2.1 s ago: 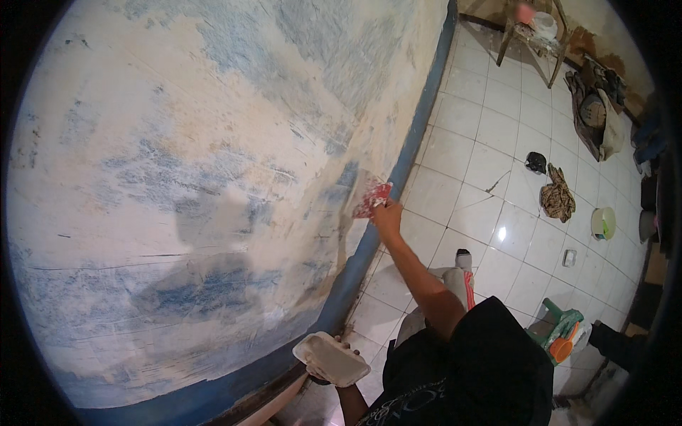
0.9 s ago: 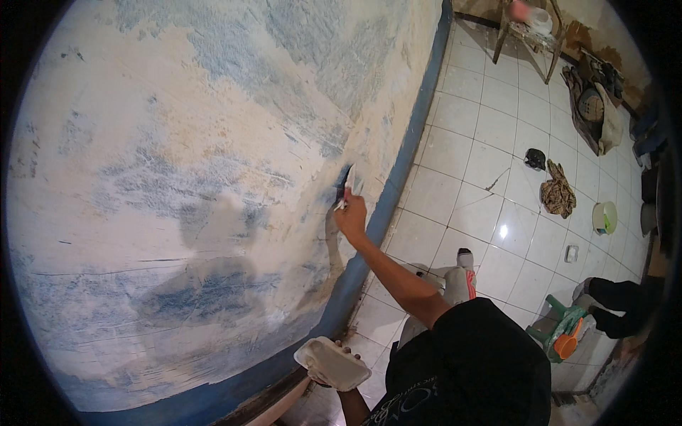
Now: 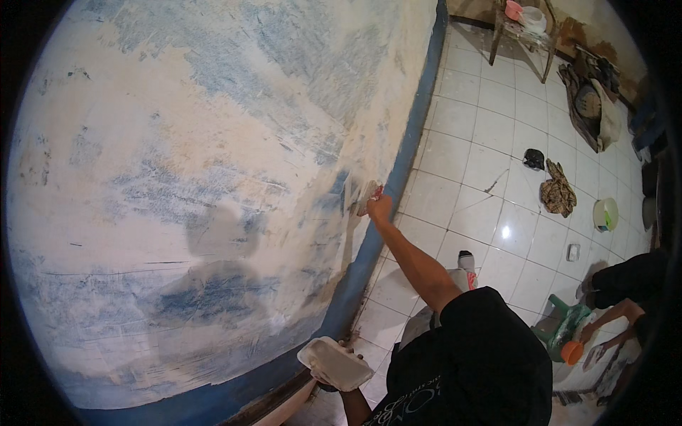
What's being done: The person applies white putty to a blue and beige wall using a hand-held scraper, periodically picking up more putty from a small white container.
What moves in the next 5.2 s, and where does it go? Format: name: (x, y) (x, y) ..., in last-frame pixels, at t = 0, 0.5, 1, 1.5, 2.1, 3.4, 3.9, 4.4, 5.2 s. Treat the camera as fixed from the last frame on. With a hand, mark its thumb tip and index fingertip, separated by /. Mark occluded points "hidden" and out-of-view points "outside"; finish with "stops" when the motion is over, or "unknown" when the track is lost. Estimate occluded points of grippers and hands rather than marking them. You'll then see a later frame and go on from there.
red putty scraper: (372, 196) (360, 194) (343, 179) (378, 203) (366, 214) (378, 191) (343, 191) (371, 202) (315, 207)
right hand: (371, 199)/(371, 202) (360, 200)/(361, 201) (343, 180)/(342, 182) (381, 203)/(377, 208) (368, 215)/(365, 219) (381, 191)/(377, 194) (335, 204)/(338, 205) (368, 209)/(366, 213) (313, 218)/(318, 208)

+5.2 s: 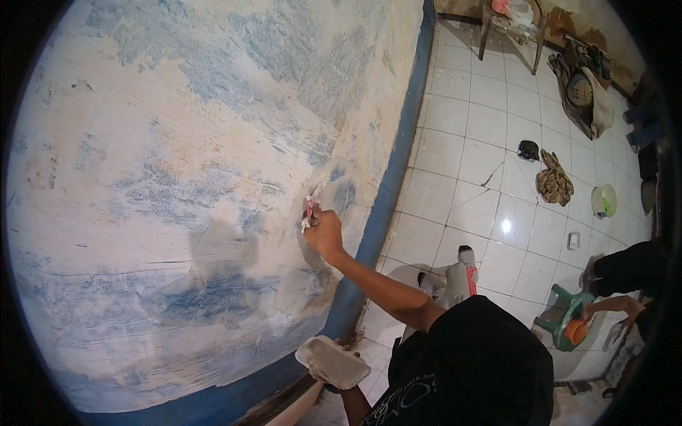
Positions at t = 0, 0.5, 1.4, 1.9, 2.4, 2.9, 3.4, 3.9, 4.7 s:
red putty scraper: (310, 209) (363, 213) (362, 198) (337, 175) (371, 188) (350, 208) (314, 190) (362, 224) (288, 220)
small white putty container: (334, 362) (335, 364) (339, 366) (341, 361) (340, 362) (341, 367) (345, 363) stops
left hand: (310, 374)/(319, 346) (314, 378)/(322, 348) (318, 379)/(326, 349) (320, 374)/(330, 344) (317, 376)/(327, 342) (319, 383)/(329, 350) (324, 377)/(335, 345) (324, 383)/(332, 351) (329, 382)/(335, 349)
right hand: (308, 220)/(312, 210) (358, 218)/(359, 222) (363, 197)/(363, 201) (334, 174)/(333, 181) (374, 185)/(369, 188) (348, 209)/(350, 213) (319, 184)/(317, 195) (360, 226)/(356, 229) (291, 217)/(289, 222)

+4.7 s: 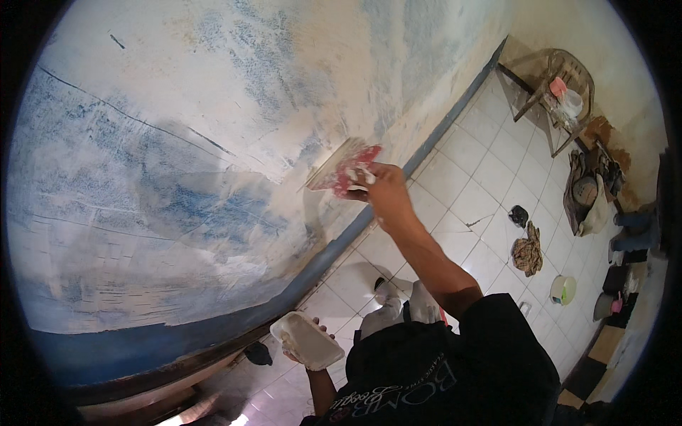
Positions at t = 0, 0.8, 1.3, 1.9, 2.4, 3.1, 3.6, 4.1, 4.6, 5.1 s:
red putty scraper: (345, 167) (333, 206) (376, 203) (349, 157) (409, 176) (374, 144) (407, 177) (363, 179) (368, 197) (373, 214)
small white putty container: (307, 341) (307, 346) (351, 357) (373, 369) (371, 368) (372, 365) (367, 368) (368, 371) (370, 362) (368, 367)
left hand: (281, 353)/(298, 319) (282, 356)/(299, 326) (323, 367)/(342, 338) (350, 381)/(367, 351) (347, 375)/(366, 350) (348, 372)/(368, 348) (343, 374)/(363, 351) (347, 381)/(360, 356) (346, 370)/(363, 345) (343, 376)/(360, 350)
right hand: (351, 166)/(343, 170) (330, 205)/(328, 210) (377, 202)/(376, 203) (351, 143)/(349, 145) (418, 169)/(415, 167) (380, 133)/(376, 133) (418, 171)/(411, 168) (366, 171)/(365, 174) (372, 107)/(363, 109) (377, 206)/(374, 211)

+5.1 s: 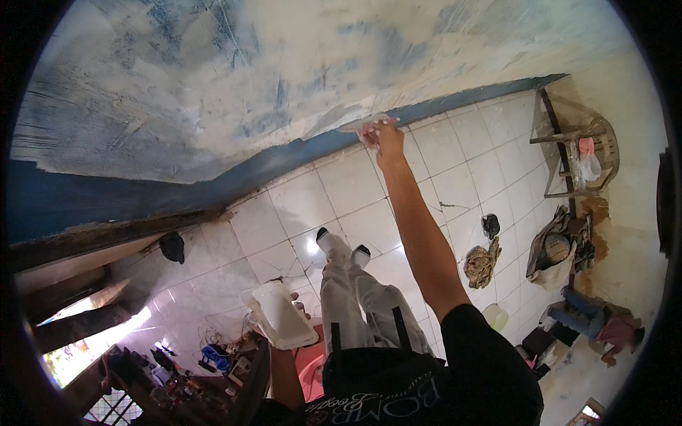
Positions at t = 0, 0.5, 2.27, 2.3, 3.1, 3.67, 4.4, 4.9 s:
red putty scraper: (368, 126) (366, 31) (353, 119) (347, 129) (283, 30) (329, 103) (273, 86) outside
small white putty container: (280, 315) (281, 315) (273, 319) (272, 320) (274, 320) (272, 327) (248, 327) (240, 320)
left hand: (247, 315)/(278, 288) (249, 316)/(282, 290) (240, 324)/(270, 292) (239, 325)/(268, 293) (240, 323)/(279, 293) (240, 334)/(266, 302) (219, 333)/(244, 302) (210, 327)/(241, 292)
right hand: (377, 120)/(370, 123) (385, 14)/(378, 15) (374, 120)/(360, 122) (363, 133)/(353, 135) (309, 8)/(296, 15) (353, 115)/(343, 115) (279, 73)/(275, 79) unknown

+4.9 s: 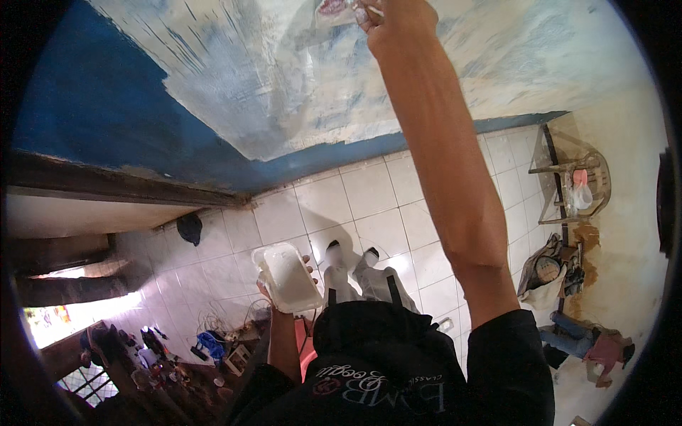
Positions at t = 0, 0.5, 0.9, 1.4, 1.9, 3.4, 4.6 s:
red putty scraper: (339, 7) (461, 199) (457, 243) (472, 235) (470, 225) (447, 201) (451, 189)
small white putty container: (287, 277) (305, 257) (370, 236) (431, 235) (440, 233) (417, 203) (411, 200)
left hand: (256, 282)/(291, 253) (267, 258)/(313, 232) (343, 226)/(372, 207) (411, 225)/(436, 205) (424, 221)/(450, 202) (394, 189)/(423, 175) (383, 178)/(417, 158)
right hand: outside (488, 214)/(469, 219) (462, 248)/(461, 245) (483, 242)/(488, 226) (479, 235)/(483, 213) (452, 201)/(461, 188) (466, 199)/(462, 189)

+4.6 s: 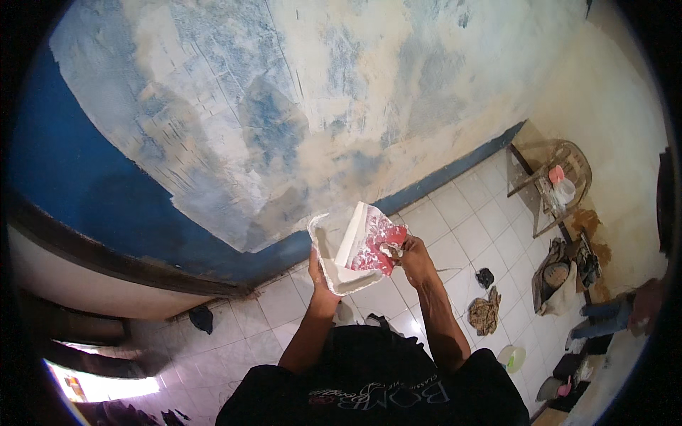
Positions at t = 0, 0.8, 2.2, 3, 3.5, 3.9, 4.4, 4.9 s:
red putty scraper: (370, 241) (299, 215) (234, 21) (255, 87) (249, 85) (234, 5) (256, 73) (266, 90)
small white putty container: (339, 256) (263, 244) (249, 262) (245, 259) (238, 261) stops
left hand: (312, 245)/(339, 226) (231, 243)/(257, 221) (216, 260)/(242, 240) (214, 258)/(239, 240) (208, 261)/(233, 243) (205, 258)/(229, 241) (202, 258)/(226, 241) (208, 257)/(230, 240)
right hand: (383, 244)/(379, 238) (319, 222)/(314, 210) (250, 52)/(234, 31) (271, 114)/(256, 95) (262, 111)/(244, 93) (265, 30)/(234, 9) (279, 101)/(255, 79) (279, 116)/(260, 97)

